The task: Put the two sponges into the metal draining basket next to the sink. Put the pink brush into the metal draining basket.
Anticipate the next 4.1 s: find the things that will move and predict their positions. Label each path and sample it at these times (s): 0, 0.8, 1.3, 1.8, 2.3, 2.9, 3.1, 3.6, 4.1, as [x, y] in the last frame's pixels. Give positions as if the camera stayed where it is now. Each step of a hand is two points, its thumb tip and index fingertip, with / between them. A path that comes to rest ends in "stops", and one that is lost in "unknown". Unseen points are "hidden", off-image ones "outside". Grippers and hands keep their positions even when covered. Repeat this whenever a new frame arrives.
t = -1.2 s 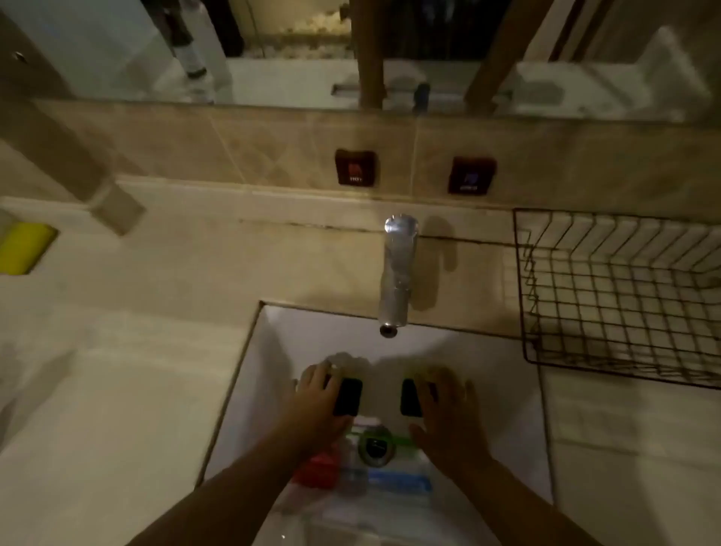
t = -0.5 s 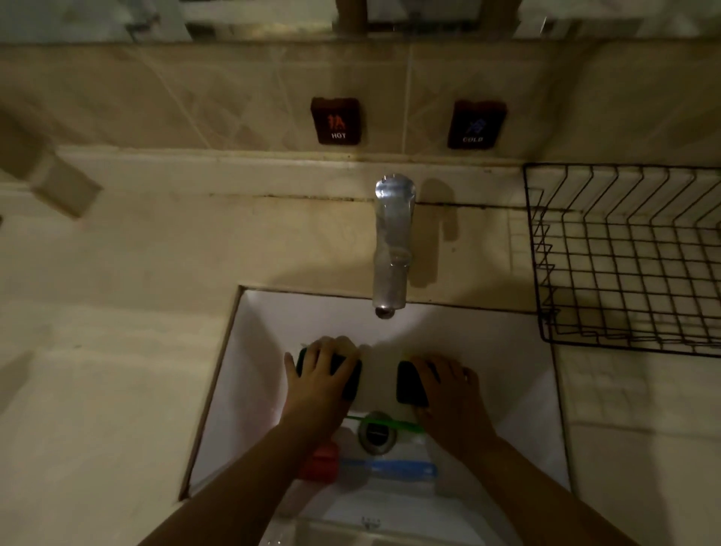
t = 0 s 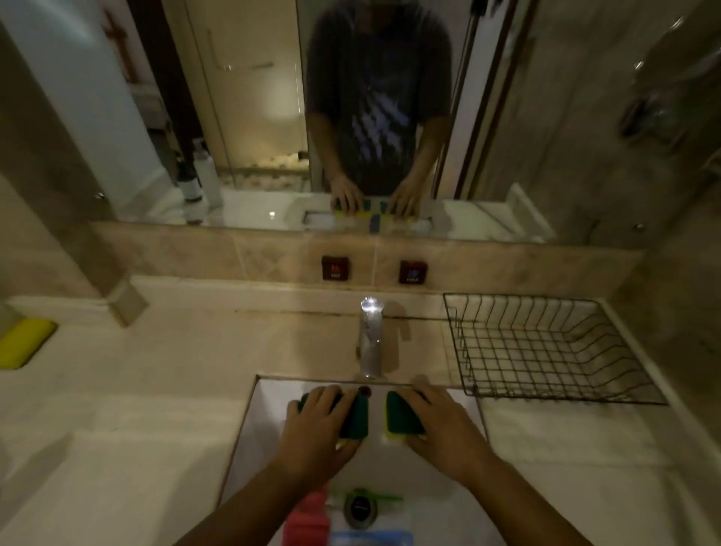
green and yellow sponge: [336, 414] [437, 374] [501, 341] [483, 331] stops
green and yellow sponge: [415, 413] [507, 386] [549, 345] [532, 330] [520, 334] [518, 335] [522, 333] stops
left hand: [363, 438]/[355, 390] [472, 399]/[457, 349] [511, 352]/[512, 315] [485, 342]/[490, 316] [477, 343]/[489, 319] [478, 347]/[485, 323] [487, 344]/[489, 319] [448, 374]/[449, 334] [369, 422]/[367, 387]
right hand: [401, 440]/[396, 388] [494, 407]/[493, 353] [544, 359]/[535, 322] [533, 343]/[523, 316] [521, 349]/[514, 321] [523, 352]/[516, 325] [528, 356]/[515, 335] [484, 365]/[482, 345] [404, 420]/[414, 383]

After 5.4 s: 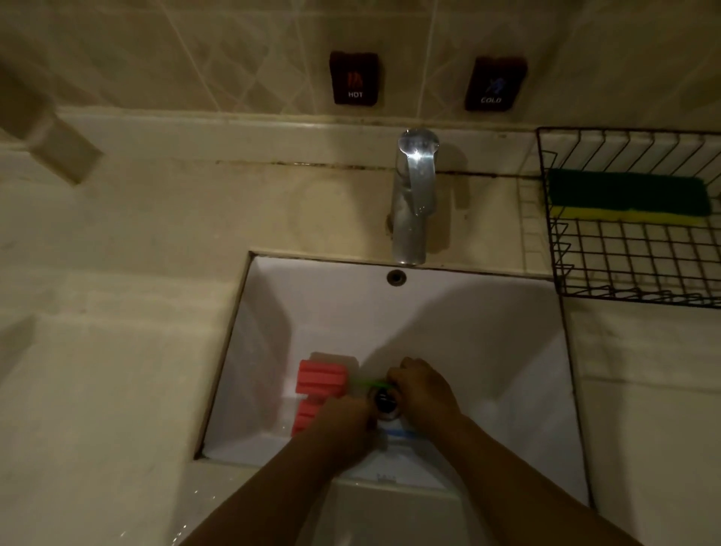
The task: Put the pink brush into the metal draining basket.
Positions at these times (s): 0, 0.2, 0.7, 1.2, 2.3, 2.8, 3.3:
pink sponge brush with green handle: [353, 382] [358, 376] [379, 320] [444, 232] [701, 205] [633, 229] [638, 230]
pink sponge brush with blue handle: [358, 428] [359, 423] [367, 417] [425, 406] outside [661, 260] [664, 266]
left hand: [385, 436]/[381, 423] [384, 434]/[380, 427] [419, 385]/[409, 386] [507, 319]/[468, 319] [716, 249]/[698, 252] [649, 264]/[639, 266] [647, 270]/[646, 269]
right hand: [394, 388]/[395, 386] [402, 390]/[400, 391] [455, 344]/[442, 338] [527, 241]/[534, 270] [718, 219]/outside [653, 229]/[650, 237] [657, 233]/[649, 235]

